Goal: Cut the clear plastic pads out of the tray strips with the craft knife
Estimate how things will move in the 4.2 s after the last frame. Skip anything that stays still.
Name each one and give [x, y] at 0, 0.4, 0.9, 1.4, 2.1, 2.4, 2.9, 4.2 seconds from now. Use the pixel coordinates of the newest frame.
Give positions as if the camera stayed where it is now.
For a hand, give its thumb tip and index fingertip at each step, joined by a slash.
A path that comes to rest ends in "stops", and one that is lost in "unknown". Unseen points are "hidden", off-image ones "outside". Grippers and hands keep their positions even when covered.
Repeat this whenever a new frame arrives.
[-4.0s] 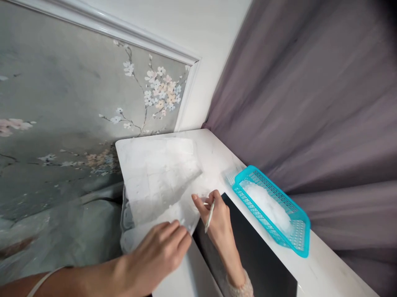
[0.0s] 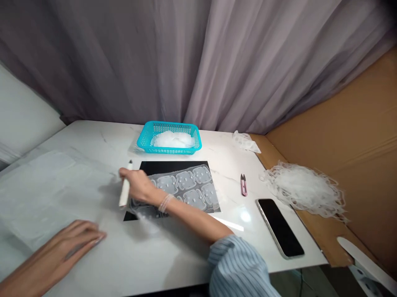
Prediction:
white craft knife: [126, 187] [196, 183] [259, 197] [223, 179] [204, 178] [205, 187] [196, 194] [217, 181]
clear plastic tray strip: [179, 191] [183, 198] [178, 199] [174, 197] [163, 205] [163, 205] [163, 205] [168, 202]
clear plastic pad: [202, 174] [205, 175] [199, 176] [197, 172] [195, 171] [195, 171] [195, 171] [193, 183]
left hand: [97, 237]/[106, 229] [161, 189]/[156, 176] [185, 172]/[181, 172] [185, 177]/[188, 172] [186, 184]/[191, 179] [185, 185]/[191, 180] [184, 185]/[190, 178] [198, 179]/[196, 180]
right hand: [126, 184]/[123, 183] [185, 169]/[178, 172] [238, 178]/[228, 177] [208, 171]/[205, 172] [191, 173]/[190, 177] [193, 179]/[191, 183] [190, 180]/[185, 175] [199, 175]/[211, 178]

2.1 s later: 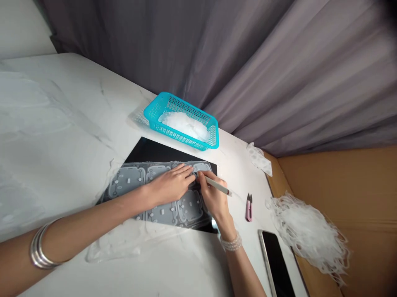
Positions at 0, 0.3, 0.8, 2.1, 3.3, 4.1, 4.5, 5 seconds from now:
white craft knife: [214, 184] [211, 196] [196, 198] [234, 196] [236, 205] [257, 216] [249, 205] [233, 207]
clear plastic tray strip: [155, 202] [155, 202] [155, 202] [162, 202] [172, 214] stops
clear plastic pad: [202, 169] [202, 169] [202, 169] [200, 187] [186, 189] [185, 188] [186, 191] [187, 193]
left hand: [187, 182]/[193, 178] [185, 182]/[193, 178] [184, 182]/[193, 176] [209, 185]/[205, 183] [178, 175]/[185, 174] [171, 164]/[189, 173] stops
right hand: [201, 172]/[195, 176] [200, 181]/[194, 184] [194, 180]/[189, 170] [213, 181]/[226, 190] [205, 190]/[222, 197] [229, 183]/[239, 198] [226, 181]/[235, 195] [204, 192]/[219, 198]

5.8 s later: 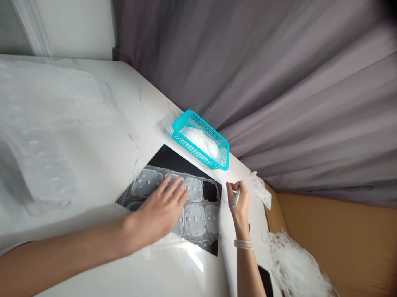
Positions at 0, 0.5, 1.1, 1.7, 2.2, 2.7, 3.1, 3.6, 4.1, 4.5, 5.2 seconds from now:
white craft knife: [236, 197] [228, 203] [212, 208] [207, 215] [193, 217] [247, 209] [266, 222] [245, 214] [230, 203] [238, 208] [244, 209]
clear plastic tray strip: [177, 206] [177, 209] [174, 209] [171, 209] [171, 209] [177, 210] [179, 214] [187, 217] [182, 211] [192, 219] [192, 219]
clear plastic pad: [194, 190] [196, 189] [197, 187] [197, 186] [197, 186] [214, 188] [228, 194] [196, 203] [199, 187] [193, 192] [207, 189]
clear plastic pad: [194, 220] [199, 220] hidden hidden hidden [183, 217] [185, 220] [190, 226] [183, 220] [191, 224] [191, 224]
left hand: [180, 209]/[187, 193] [185, 203]/[186, 181] [182, 205]/[188, 194] [182, 205]/[187, 195] [181, 205]/[187, 193] [178, 202]/[191, 192] [198, 191]/[196, 192] [205, 197]/[202, 196] [202, 180]/[201, 175] [191, 177]/[197, 178] [187, 172]/[190, 169]
right hand: [228, 181]/[233, 190] [228, 193]/[230, 199] [198, 191]/[193, 187] [195, 195]/[187, 196] [190, 193]/[185, 181] [235, 195]/[228, 190] [249, 202]/[242, 195] [233, 190]/[224, 201] [221, 194]/[227, 199] [214, 191]/[225, 199] [215, 190]/[228, 199]

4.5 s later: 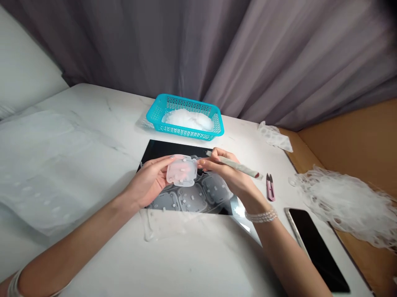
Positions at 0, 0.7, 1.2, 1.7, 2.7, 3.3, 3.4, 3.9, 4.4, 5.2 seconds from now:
white craft knife: [234, 165] [240, 163] [245, 166] [243, 165] [238, 159] [249, 163] [253, 165] [248, 174] [240, 177] [231, 195]
clear plastic tray strip: [185, 194] [185, 194] [185, 194] [185, 194] [177, 190] [177, 184] [175, 185] [175, 181] stops
clear plastic pad: [182, 171] [194, 162] [183, 173] [184, 173] hidden hidden hidden hidden hidden hidden
clear plastic pad: [192, 199] [192, 199] [192, 199] [192, 199] [190, 198] [187, 189] [187, 189] hidden hidden hidden
left hand: [177, 157]/[186, 156] [172, 155]/[178, 151] [166, 150]/[187, 153] [165, 148]/[189, 152] [164, 167]/[168, 157] [146, 159]/[151, 161] [148, 158]/[152, 155] [214, 188]/[214, 171] [215, 190]/[218, 175] [214, 189]/[217, 173]
right hand: [203, 160]/[220, 163] [204, 158]/[222, 161] [215, 144]/[226, 158] [212, 146]/[222, 157] [219, 147]/[231, 151] [236, 153]/[246, 157] [243, 151]/[248, 157] [227, 163]/[223, 158] [221, 169]/[216, 168] [219, 175]/[209, 168]

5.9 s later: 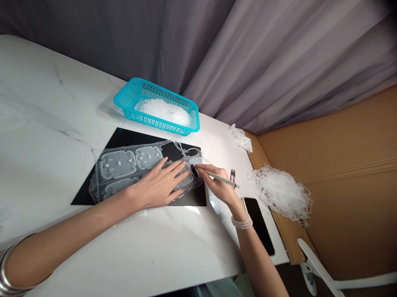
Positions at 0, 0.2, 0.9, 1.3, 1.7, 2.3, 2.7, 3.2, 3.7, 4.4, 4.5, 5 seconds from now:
white craft knife: [217, 177] [213, 183] [197, 192] [193, 201] [178, 212] [262, 184] [227, 219] [211, 194] [205, 200] [206, 187] [203, 186] [205, 183]
clear plastic pad: hidden hidden [174, 171] [174, 171] [174, 171] [223, 171] [187, 167] [171, 182] [175, 183] [171, 180] [169, 177] [173, 179]
left hand: [183, 188]/[190, 171] [178, 193]/[185, 172] [161, 199]/[170, 183] [161, 198]/[169, 182] [159, 198]/[166, 184] [154, 198]/[169, 183] [179, 155]/[185, 175] [180, 182]/[183, 178] [189, 184]/[182, 188] [179, 183]/[173, 188] [176, 181]/[171, 186] [170, 177]/[177, 183]
right hand: [199, 168]/[193, 166] [198, 171]/[189, 171] [174, 178]/[170, 178] [174, 183]/[168, 185] [169, 185]/[164, 174] [240, 169]/[235, 167] [192, 191]/[181, 179] [190, 181]/[200, 190] [191, 182]/[192, 193] [186, 181]/[198, 184] [182, 180]/[194, 182] [185, 177]/[196, 179]

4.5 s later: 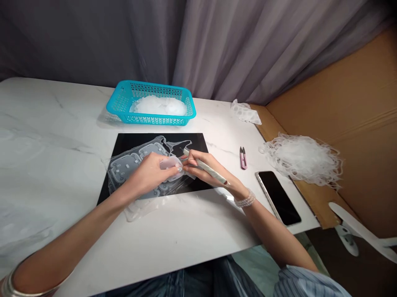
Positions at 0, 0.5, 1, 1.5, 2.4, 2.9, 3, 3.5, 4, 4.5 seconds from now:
white craft knife: [207, 168] [209, 165] [209, 168] [212, 168] [214, 173] [216, 170] [221, 163] [223, 151] [197, 182] [194, 189]
clear plastic tray strip: [149, 165] [149, 165] [149, 165] [149, 165] [149, 165] [149, 165] [149, 165] [163, 167] [153, 168] [153, 169]
clear plastic pad: [171, 167] [177, 168] [173, 163] [172, 164] [175, 165] [183, 170] [187, 164] hidden hidden hidden
left hand: [181, 169]/[178, 175] [175, 167]/[183, 171] [181, 162]/[181, 169] [182, 158]/[184, 160] [183, 162]/[181, 161] [186, 161]/[188, 150] [184, 157]/[184, 146] [161, 179]/[170, 165] [160, 198]/[171, 187] [160, 199]/[172, 184]
right hand: [185, 167]/[197, 167] [188, 163]/[199, 164] [188, 163]/[200, 164] [192, 162]/[204, 165] [193, 165]/[207, 174] [192, 162]/[208, 163] [198, 155]/[215, 157] [211, 137]/[215, 143] [173, 180]/[172, 176] [173, 180]/[167, 178]

